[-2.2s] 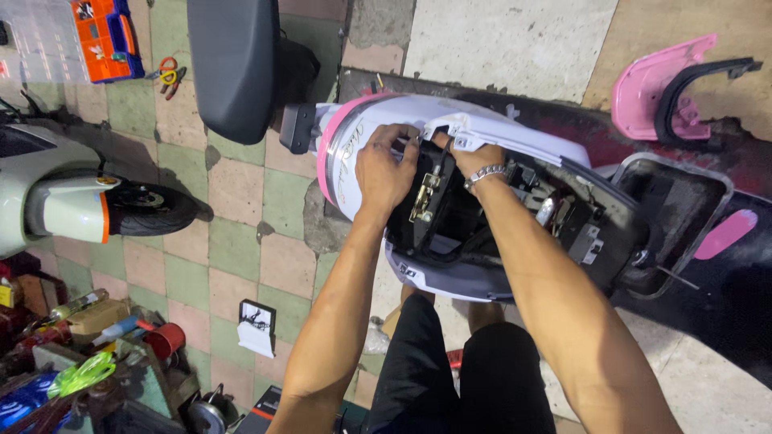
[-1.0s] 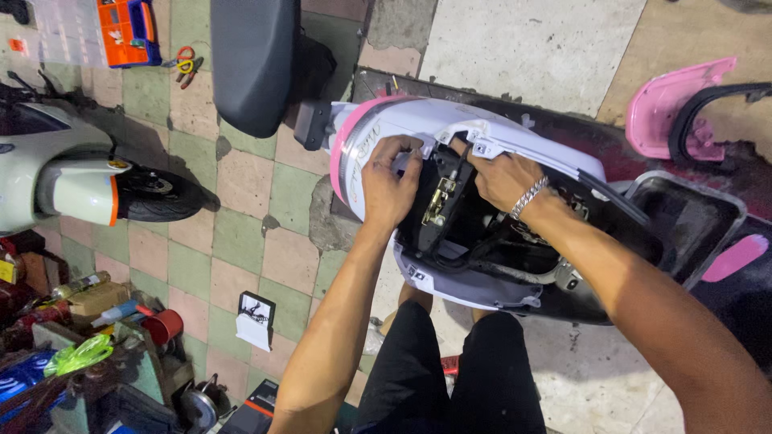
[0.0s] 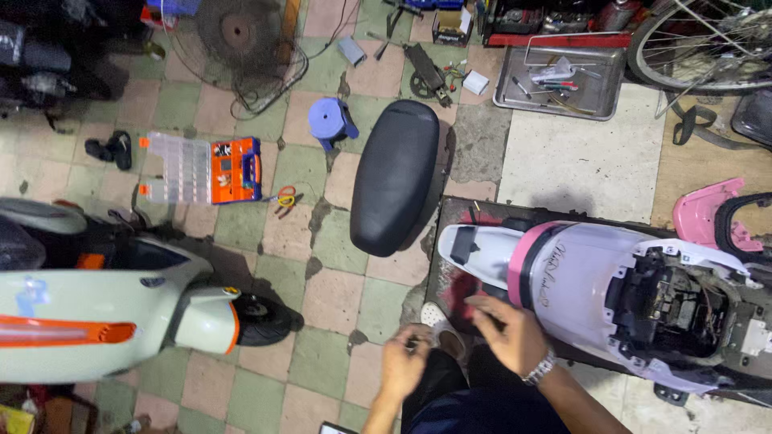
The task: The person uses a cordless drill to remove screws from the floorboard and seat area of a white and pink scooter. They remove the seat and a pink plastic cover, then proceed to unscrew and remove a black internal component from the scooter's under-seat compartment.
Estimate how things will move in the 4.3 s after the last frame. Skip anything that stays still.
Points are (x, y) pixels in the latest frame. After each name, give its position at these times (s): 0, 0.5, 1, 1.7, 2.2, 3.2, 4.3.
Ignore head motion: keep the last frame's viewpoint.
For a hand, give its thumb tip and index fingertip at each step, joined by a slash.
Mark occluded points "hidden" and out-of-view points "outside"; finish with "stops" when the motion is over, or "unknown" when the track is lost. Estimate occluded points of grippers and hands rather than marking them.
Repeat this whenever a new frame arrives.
orange and black cordless drill: hidden hidden hidden hidden hidden (762, 218) (715, 294)
left hand: (423, 341)/(426, 333) (504, 230)/(504, 226) (641, 113)/(639, 113) outside outside (635, 90)/(622, 90) (688, 267)/(714, 270)
right hand: (477, 314)/(472, 301) (586, 249)/(580, 235) (725, 78)/(710, 75) outside outside (606, 111)/(608, 114) (696, 203)/(683, 201)

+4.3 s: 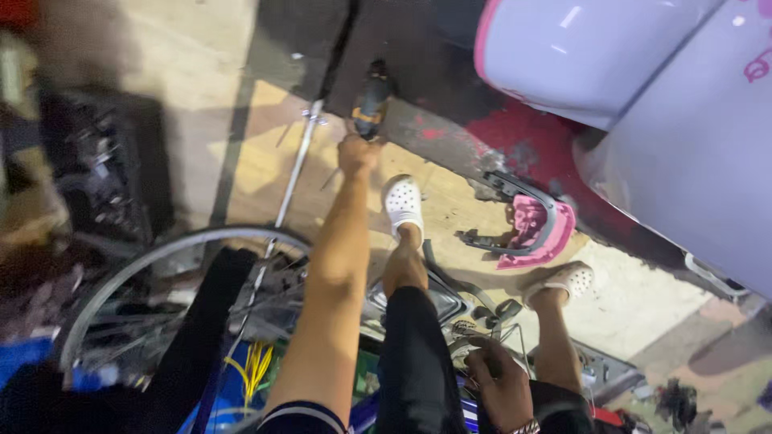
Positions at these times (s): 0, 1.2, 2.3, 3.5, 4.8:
orange and black cordless drill: (372, 106) outside outside outside outside
left hand: (388, 140)/(350, 122) (487, 279)/(466, 277) outside outside outside
right hand: (474, 356)/(475, 343) outside outside outside outside

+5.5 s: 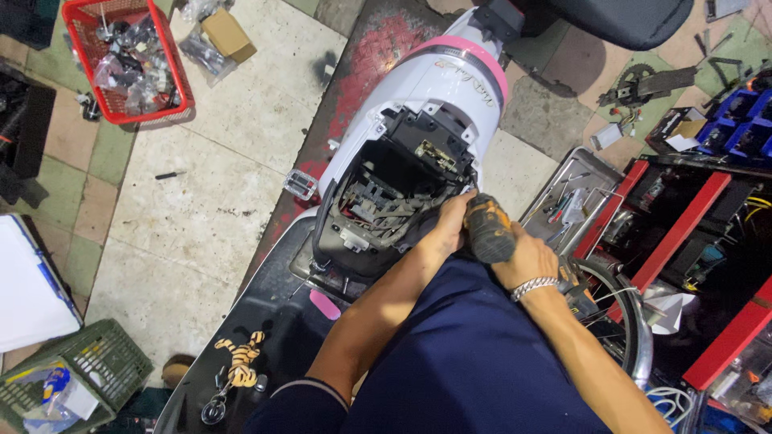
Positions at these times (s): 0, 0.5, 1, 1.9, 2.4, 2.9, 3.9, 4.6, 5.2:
orange and black cordless drill: (492, 231) (480, 228) (487, 236) (473, 235) (476, 229) (483, 222) (480, 223) (479, 221) (482, 214)
left hand: (473, 190)/(483, 200) (467, 190)/(485, 200) (468, 194)/(480, 203) (468, 165)/(474, 164) (464, 178)/(457, 168) (492, 210)/(461, 189) (483, 208)/(461, 187) (476, 205)/(461, 185) (479, 193)/(460, 179)
right hand: (493, 253)/(507, 229) (497, 251)/(507, 222) (495, 263)/(508, 229) (482, 257)/(497, 226) (482, 250)/(498, 225) (485, 247)/(500, 215) (484, 242)/(499, 218) (489, 241)/(500, 218) (489, 234)/(501, 213)

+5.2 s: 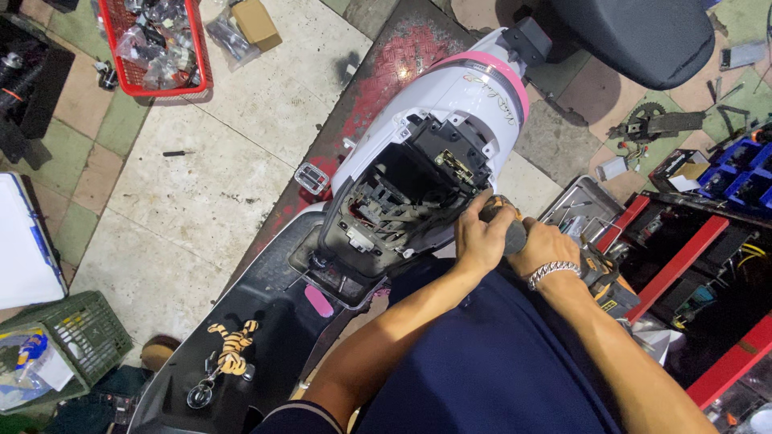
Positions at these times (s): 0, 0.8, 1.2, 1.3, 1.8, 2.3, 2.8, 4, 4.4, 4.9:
orange and black cordless drill: (507, 229) (507, 234) (504, 143) (491, 127) (459, 93) (507, 106) (467, 107) (395, 129) (385, 128) (383, 128)
long screwdriver bit: hidden (469, 216) (431, 148) (426, 141) (400, 120) (434, 127) (416, 130) hidden hidden hidden
left hand: (511, 208)/(490, 191) (430, 193)/(436, 187) (420, 135)/(404, 134) (420, 132)/(405, 134) (414, 123)/(406, 126) (418, 119)/(396, 128) (412, 122)/(404, 124) (380, 148)/(367, 128) (373, 141)/(363, 126) (369, 143)/(359, 128)
right hand: (509, 250)/(523, 231) (520, 262)/(528, 235) (498, 186)/(498, 163) (489, 171)/(491, 150) (475, 129)/(473, 104) (510, 150)/(502, 123) (482, 143)/(487, 126) (435, 137)/(436, 110) (427, 130)/(424, 105) (422, 130)/(423, 105)

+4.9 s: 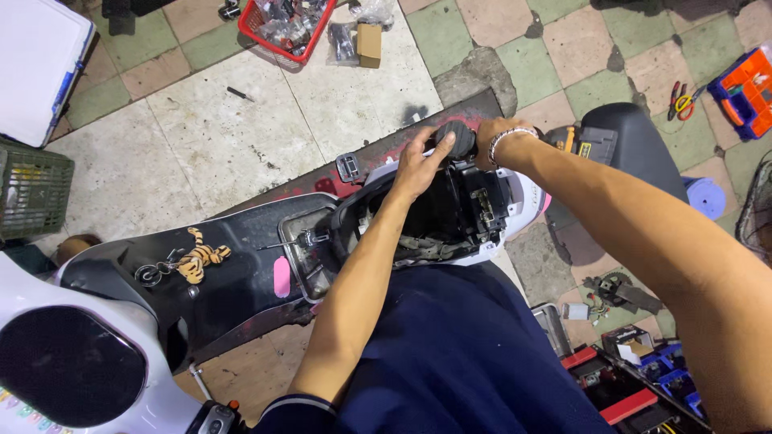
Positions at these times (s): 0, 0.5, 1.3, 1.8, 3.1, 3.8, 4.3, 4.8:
orange and black cordless drill: (458, 140) (458, 151) (463, 175) (492, 226) (540, 285) (490, 263) (487, 230) (493, 236)
left hand: (451, 136)/(441, 128) (453, 147)/(449, 134) (462, 158)/(463, 149) (456, 154)/(451, 152) (452, 234)/(453, 234) (499, 245)/(494, 236) (509, 229)/(493, 218) (516, 239)/(485, 209)
right hand: (485, 160)/(492, 145) (477, 177)/(487, 166) (460, 207)/(477, 199) (494, 247)/(501, 236) (514, 287)/(524, 275) (479, 291)/(507, 261) (498, 257)/(513, 251) (496, 264)/(507, 260)

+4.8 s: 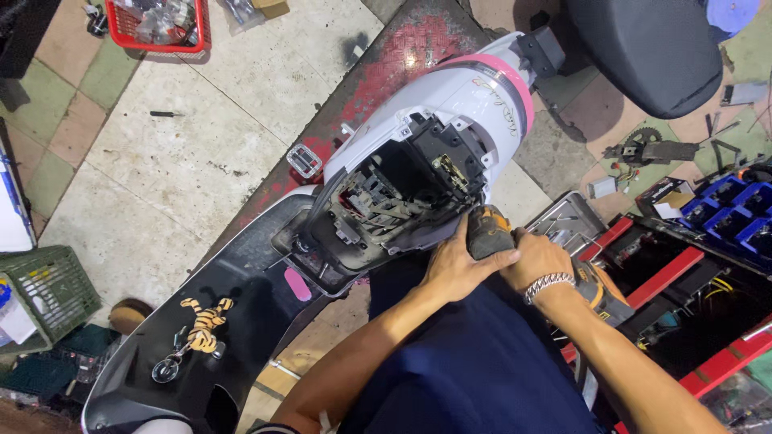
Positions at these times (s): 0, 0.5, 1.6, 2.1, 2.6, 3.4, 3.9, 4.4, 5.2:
orange and black cordless drill: (491, 234) (497, 246) (466, 220) (430, 196) (423, 187) (408, 185) (413, 133) (412, 133) (417, 190)
left hand: (515, 257)/(472, 207) (514, 281)/(469, 220) (430, 151)/(430, 161) (415, 156)/(427, 158) (414, 154)/(430, 154) (426, 160)/(426, 155) (433, 157)/(436, 164) (435, 157)/(437, 159) (428, 174)/(410, 156)
right hand: (505, 256)/(517, 241) (510, 276)/(521, 249) (470, 249)/(473, 208) (442, 226)/(450, 172) (436, 219)/(446, 165) (437, 198)/(444, 175) (433, 166)/(452, 140) (442, 154)/(452, 127) (419, 213)/(424, 195)

